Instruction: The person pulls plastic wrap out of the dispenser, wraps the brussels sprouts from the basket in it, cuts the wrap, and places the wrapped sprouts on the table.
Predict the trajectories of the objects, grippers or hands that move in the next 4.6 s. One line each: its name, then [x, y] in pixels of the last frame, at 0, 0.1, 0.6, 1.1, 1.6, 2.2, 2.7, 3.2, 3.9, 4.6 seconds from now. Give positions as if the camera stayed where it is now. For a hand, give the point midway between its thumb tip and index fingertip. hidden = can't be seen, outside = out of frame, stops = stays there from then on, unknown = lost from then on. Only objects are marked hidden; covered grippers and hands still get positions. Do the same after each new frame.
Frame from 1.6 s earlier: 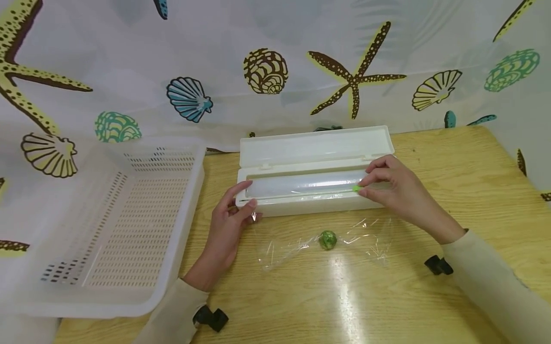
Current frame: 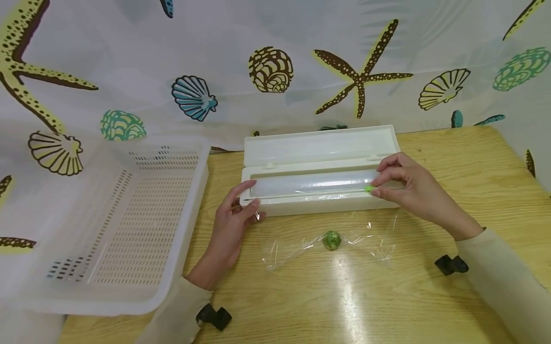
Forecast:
green slide cutter of the wrap dispenser: [369, 189] [369, 189] [373, 189] [375, 188] [377, 189] [389, 187] [393, 188] [395, 188] [398, 187] [405, 186]
right hand: [349, 189] [350, 189] [352, 189] [354, 189] [356, 189] [366, 188] [371, 187] [373, 187] [376, 187] [381, 186]

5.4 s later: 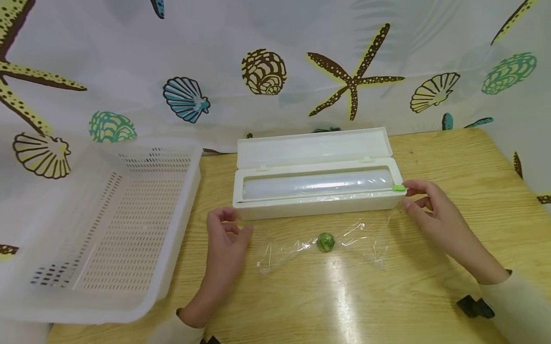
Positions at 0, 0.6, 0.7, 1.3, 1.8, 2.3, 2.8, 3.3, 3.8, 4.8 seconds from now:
green brussels sprout: [325, 242] [325, 242] [325, 242] [325, 242] [325, 242] [322, 239] [321, 244] [321, 243] [321, 246] [321, 252]
left hand: [233, 213] [283, 239] [287, 240] [300, 239] [300, 240] [302, 237] [303, 237] [304, 238] [303, 241] [299, 248]
right hand: [377, 191] [354, 221] [344, 226] [315, 237] [312, 237] [311, 236] [307, 239] [308, 238] [303, 242] [302, 246]

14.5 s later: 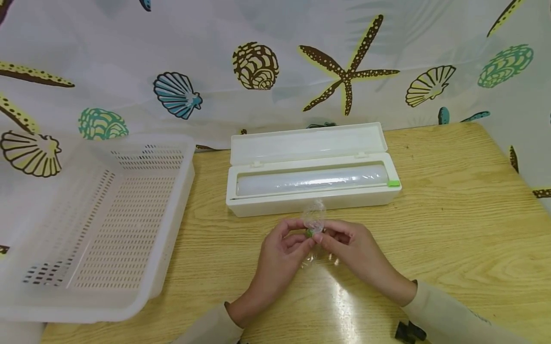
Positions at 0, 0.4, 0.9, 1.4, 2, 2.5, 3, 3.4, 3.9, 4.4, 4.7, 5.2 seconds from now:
green brussels sprout: [311, 232] [309, 230] [311, 230] [309, 231] [309, 234] [309, 238] [309, 241] [309, 243] stops
clear plastic wrap sheet: [314, 227] [313, 226] [313, 227] [316, 230] [315, 233] [315, 234] [314, 234] [314, 233] [312, 233] [313, 233] [304, 235] [306, 240]
left hand: [295, 227] [294, 221] [293, 221] [296, 227] [298, 230] [298, 232] [300, 236] [300, 236] [294, 235] [295, 240] [295, 241] [302, 236]

